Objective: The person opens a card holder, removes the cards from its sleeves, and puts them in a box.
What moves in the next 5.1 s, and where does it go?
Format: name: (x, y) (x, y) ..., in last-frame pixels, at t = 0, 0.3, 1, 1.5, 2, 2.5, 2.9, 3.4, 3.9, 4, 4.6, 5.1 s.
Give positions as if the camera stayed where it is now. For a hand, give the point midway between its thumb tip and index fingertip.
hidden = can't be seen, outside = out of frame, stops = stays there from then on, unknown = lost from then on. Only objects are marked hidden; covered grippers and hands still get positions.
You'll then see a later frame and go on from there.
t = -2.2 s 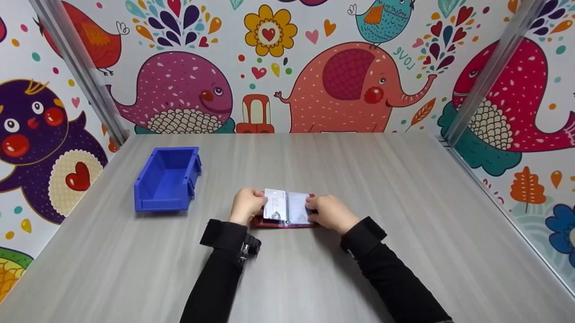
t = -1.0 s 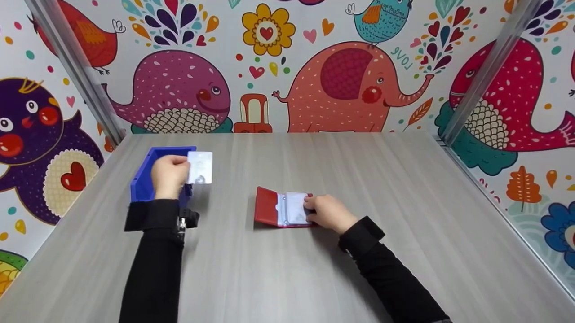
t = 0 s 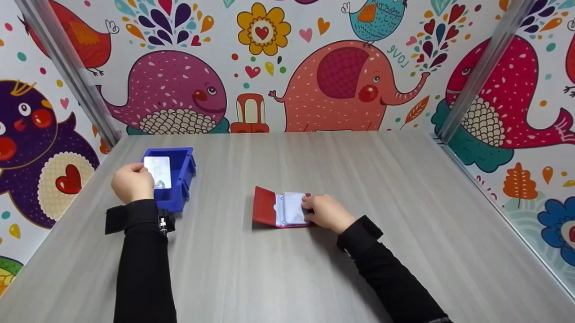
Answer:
white printed card: (157, 172) (166, 190) stops
left hand: (141, 171) (147, 170) (168, 165) (193, 166) (230, 178) (254, 188) (265, 200) (265, 210) (262, 216) stops

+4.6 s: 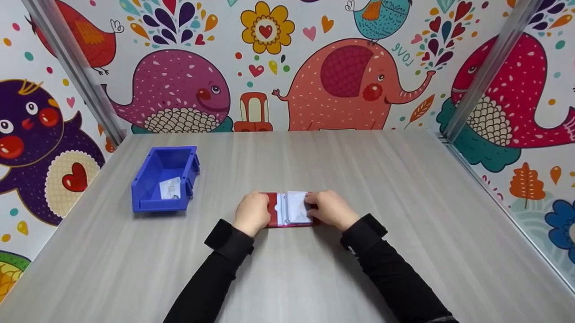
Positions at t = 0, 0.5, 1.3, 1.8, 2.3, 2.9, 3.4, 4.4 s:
left hand: (266, 216) (266, 216) (266, 216) (265, 216) (265, 216) (265, 217) (265, 217) (284, 220)

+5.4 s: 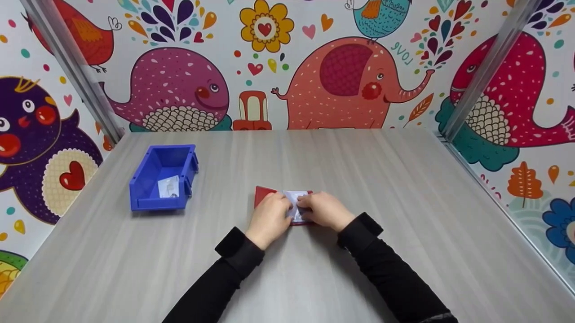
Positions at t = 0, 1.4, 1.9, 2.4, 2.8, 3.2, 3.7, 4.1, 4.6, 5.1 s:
left hand: (289, 218) (272, 213) (266, 211) (259, 214) stops

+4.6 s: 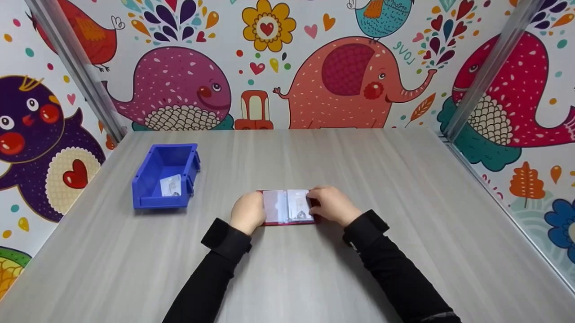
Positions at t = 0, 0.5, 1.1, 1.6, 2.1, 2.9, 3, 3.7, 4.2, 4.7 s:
left hand: (259, 213) (260, 213) (266, 212) (277, 211) (282, 210) stops

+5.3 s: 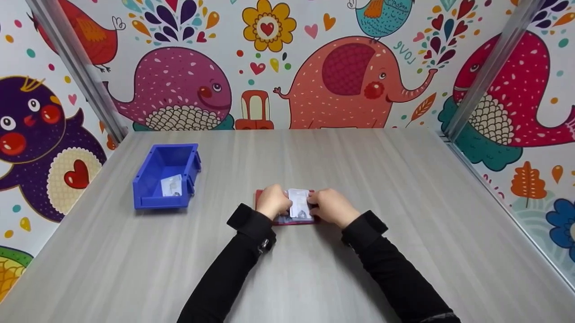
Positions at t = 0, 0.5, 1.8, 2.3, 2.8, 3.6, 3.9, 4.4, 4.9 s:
white printed card: (298, 203) (298, 203) (295, 203) (295, 203) (290, 203) (281, 204) (278, 203) (270, 198) (235, 180)
left hand: (285, 208) (285, 208) (284, 207) (285, 208) (281, 207) (272, 208) (270, 206) (261, 202) (225, 183)

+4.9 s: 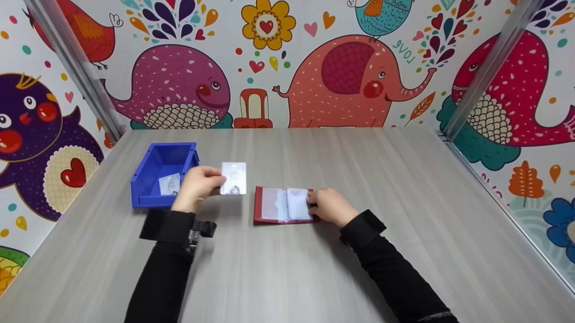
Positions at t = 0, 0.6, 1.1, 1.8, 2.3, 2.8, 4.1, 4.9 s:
white printed card: (234, 179) (192, 165) (167, 163) (163, 169) (170, 183) stops
left hand: (224, 181) (183, 169) (155, 165) (148, 171) (153, 170) (154, 168) (240, 188) (267, 205)

